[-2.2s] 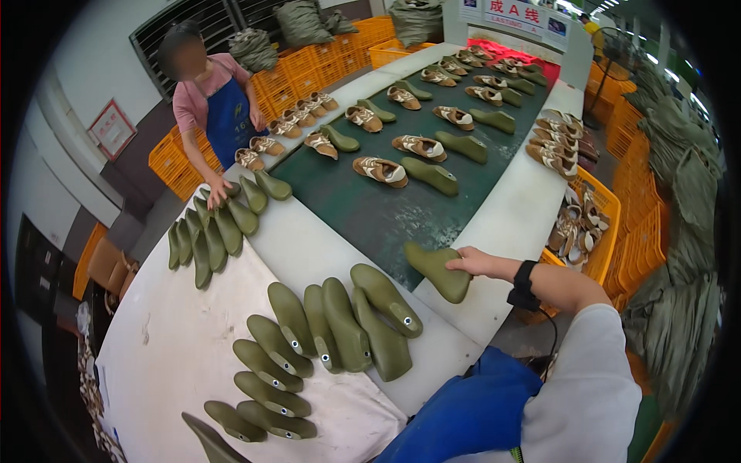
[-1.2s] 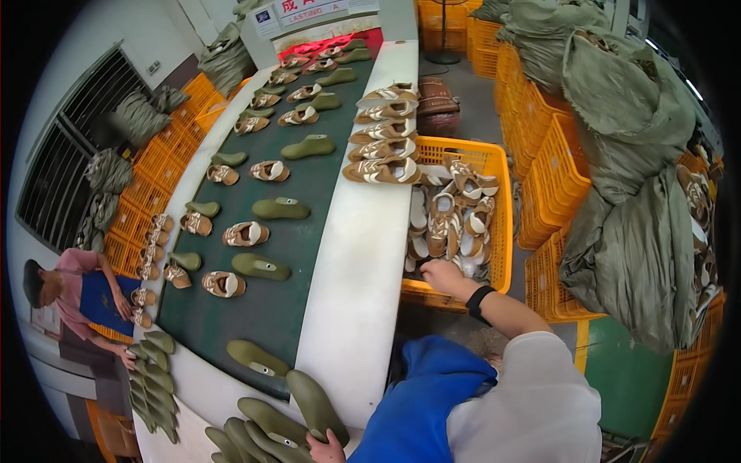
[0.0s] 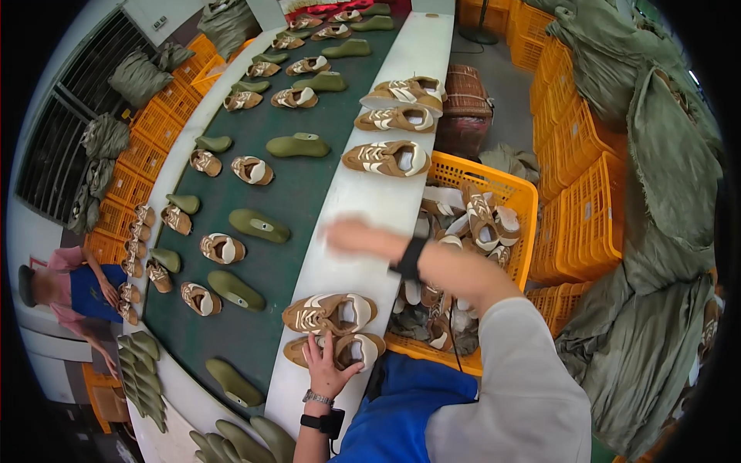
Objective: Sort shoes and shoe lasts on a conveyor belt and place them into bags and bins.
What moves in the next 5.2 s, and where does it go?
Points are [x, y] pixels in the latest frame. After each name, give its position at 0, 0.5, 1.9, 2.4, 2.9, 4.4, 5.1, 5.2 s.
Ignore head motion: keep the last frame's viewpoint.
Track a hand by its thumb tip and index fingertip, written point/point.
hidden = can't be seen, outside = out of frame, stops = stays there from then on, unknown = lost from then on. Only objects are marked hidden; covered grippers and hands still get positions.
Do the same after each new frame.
brown and white sneaker: [336, 351] [328, 364] [329, 369] [330, 370] [327, 373] [326, 378] [278, 423] [275, 426]
brown and white sneaker: [330, 314] [323, 330] [326, 337] [324, 340] [323, 341] [323, 343] [312, 365] [312, 365]
brown and white sneaker: [386, 157] [347, 294] [333, 308] stops
brown and white sneaker: [482, 216] [482, 216] [477, 213] [349, 267] stops
brown and white sneaker: hidden [499, 260] [499, 260] [499, 260] [490, 278] [357, 246] stops
brown and white sneaker: [441, 269] [441, 269] [441, 269] [441, 269] [441, 269] [428, 288] [269, 392] [272, 398]
left hand: [361, 366]/[328, 333] [329, 369]/[313, 327] [326, 370]/[308, 336] [325, 373]/[308, 337] [322, 371]/[309, 338] [323, 374]/[309, 342] [281, 423]/[271, 412] [277, 429]/[268, 418]
right hand: [333, 244]/[327, 240] [369, 327]/[367, 324] [457, 238]/[457, 225] [463, 249]/[470, 240] [480, 281]/[487, 275] [431, 271]/[436, 264] [320, 391]/[313, 401] [317, 395]/[315, 404]

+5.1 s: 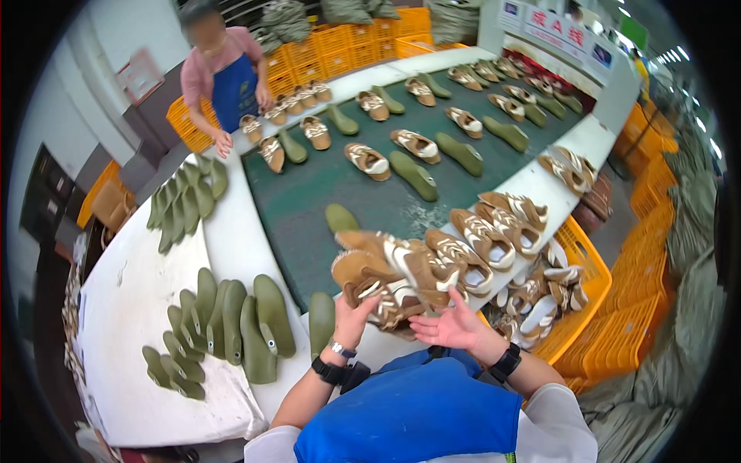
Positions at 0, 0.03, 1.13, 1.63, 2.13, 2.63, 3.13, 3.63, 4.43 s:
green shoe last: [322, 322] [322, 322] [322, 322] [322, 322] [315, 330] [336, 316] [336, 316] [336, 316] [333, 305]
green shoe last: [273, 314] [273, 314] [273, 314] [273, 314] [273, 314] [273, 314] [278, 278] [292, 254] [301, 253]
brown and white sneaker: [376, 296] [367, 298] [343, 315] [343, 315] [349, 324] [370, 304] [368, 304] [368, 304] [385, 305]
brown and white sneaker: [399, 260] [391, 270] [328, 232] [327, 229] [330, 204] stops
left hand: [381, 297]/[376, 282] [369, 302]/[364, 288] [352, 344]/[336, 320] [350, 352]/[336, 327] [330, 360]/[312, 340] [300, 331]/[279, 314] [275, 293]/[255, 278] [303, 272]/[285, 251] [354, 349]/[344, 329]
right hand: [454, 284]/[425, 297] [441, 290]/[420, 302] [321, 229]/[323, 220] [317, 244]/[310, 227] [335, 307]/[324, 296] [365, 321]/[348, 306] [390, 325]/[381, 314] [398, 331]/[390, 321] [397, 351]/[400, 342]

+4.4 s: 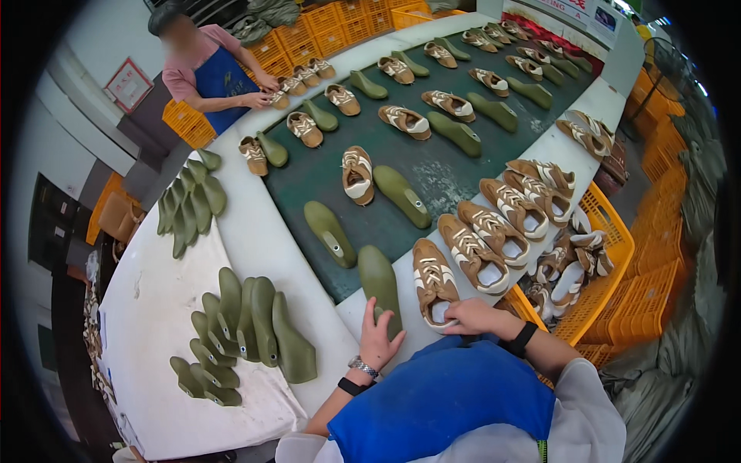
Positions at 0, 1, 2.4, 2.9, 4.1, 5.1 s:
brown and white sneaker: [434, 284] [301, 207] [683, 320] hidden hidden hidden
left hand: [403, 333]/[393, 313] [309, 237]/[300, 225] unknown
right hand: [448, 332]/[450, 321] [456, 323]/[452, 314] [529, 417]/[528, 414] [690, 333]/[692, 326] unknown

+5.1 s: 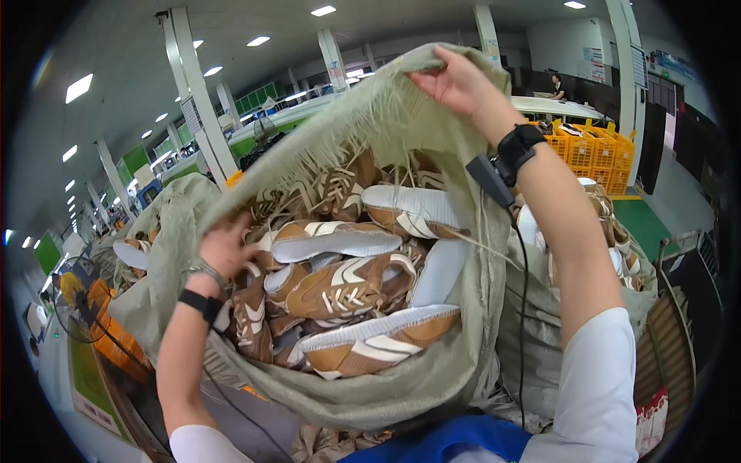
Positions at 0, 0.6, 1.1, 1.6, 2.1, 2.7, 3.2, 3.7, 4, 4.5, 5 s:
gray-green woven sack of shoes: [359, 249] [323, 251] [353, 238] [359, 269] [359, 276] [324, 309] [346, 306] [335, 315] [352, 303] [350, 300] [340, 323]
brown and white sneaker: [376, 341] [376, 341] hidden hidden hidden hidden hidden hidden [351, 366] [402, 380] [396, 363]
left hand: [249, 249]/[243, 220] [148, 230]/[150, 174] [223, 216]/[223, 184] [238, 263]/[244, 256] [233, 263]/[241, 251] [204, 319]/[208, 317] [223, 330]/[220, 325] [224, 358]/[229, 352] [248, 377]/[246, 362] [283, 395]/[275, 385] [346, 438]/[350, 419]
right hand: [436, 46]/[416, 53] [502, 47]/[489, 50] [427, 126]/[436, 109] [429, 188]/[432, 183] [464, 203]/[462, 206] [314, 320]/[300, 264] [340, 459]/[329, 438] [302, 436]/[277, 397] [397, 412]/[373, 397] [423, 432]/[406, 416] [421, 382]/[416, 350]

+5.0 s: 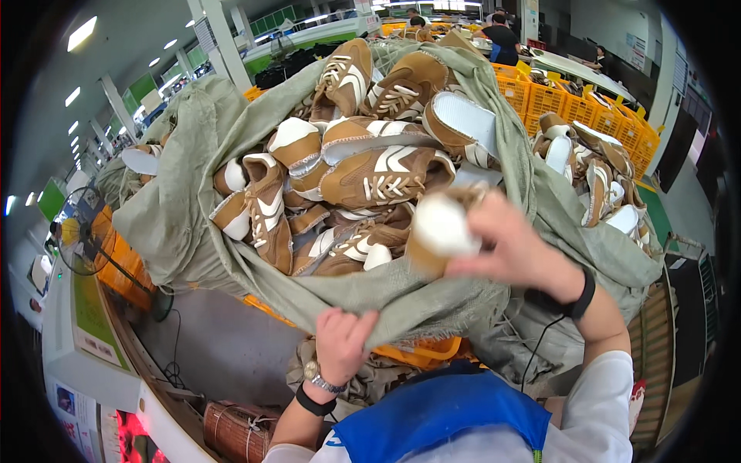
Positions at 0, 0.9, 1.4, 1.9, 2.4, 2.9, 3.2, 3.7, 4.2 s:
gray-green woven sack of shoes: [370, 208] [374, 207] [370, 205] [368, 212] [365, 223] [367, 222] [369, 210] stops
brown and white sneaker: [446, 231] [431, 211] stops
brown and white sneaker: hidden [398, 276] [392, 318] [431, 246] [426, 274] [420, 299] stops
brown and white sneaker: hidden [347, 300] [347, 300] [347, 300] [341, 302] [332, 260] [329, 258] [327, 239] [353, 279]
left hand: [363, 337]/[372, 313] [391, 349]/[394, 341] [399, 358]/[396, 330] [397, 348]/[413, 331] [403, 368]/[406, 339] [396, 356]/[392, 332] [342, 294]/[312, 260] [342, 288]/[309, 256] [370, 290]/[374, 260]
right hand: [457, 269]/[455, 233] [439, 234]/[448, 215] [413, 397]/[421, 375] [436, 257]/[448, 244] [376, 312]/[374, 280] [364, 218]/[372, 215] [339, 219]/[341, 217] [327, 187]/[325, 193] [349, 291]/[346, 270]

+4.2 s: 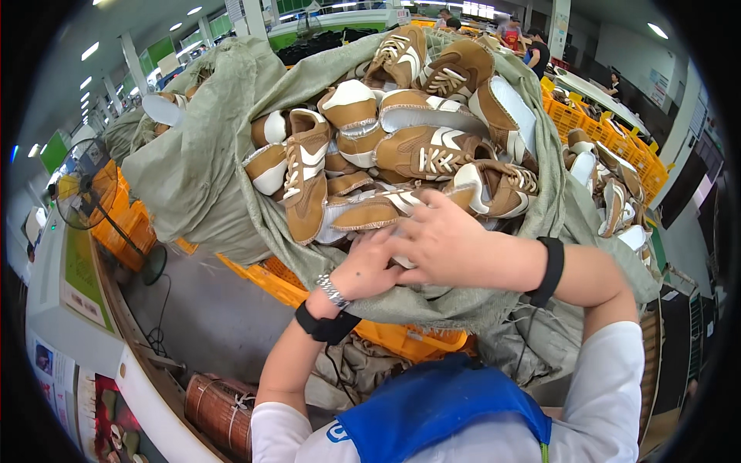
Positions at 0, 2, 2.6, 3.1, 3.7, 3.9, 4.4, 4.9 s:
brown and white sneaker: [399, 249] [449, 230] [443, 236] stops
brown and white sneaker: [431, 153] [436, 84] [464, 61] [420, 183] [450, 171] stops
brown and white sneaker: [348, 105] [348, 105] [348, 105] [348, 105] [348, 105] [357, 100] [324, 97] [392, 153]
left hand: [404, 267]/[411, 236] [453, 259]/[455, 207] [436, 207]/[410, 155] [421, 260]/[414, 220] [338, 122]/[341, 109] [367, 153]/[372, 111] [263, 127]/[257, 121] [360, 208]/[337, 157]
right hand: [395, 260]/[394, 239] [454, 84]/[432, 78] [495, 73]/[452, 57] [454, 178]/[440, 164] [424, 127]/[417, 121] [422, 122]/[417, 118] [412, 120]/[397, 90] [405, 75]/[390, 69]

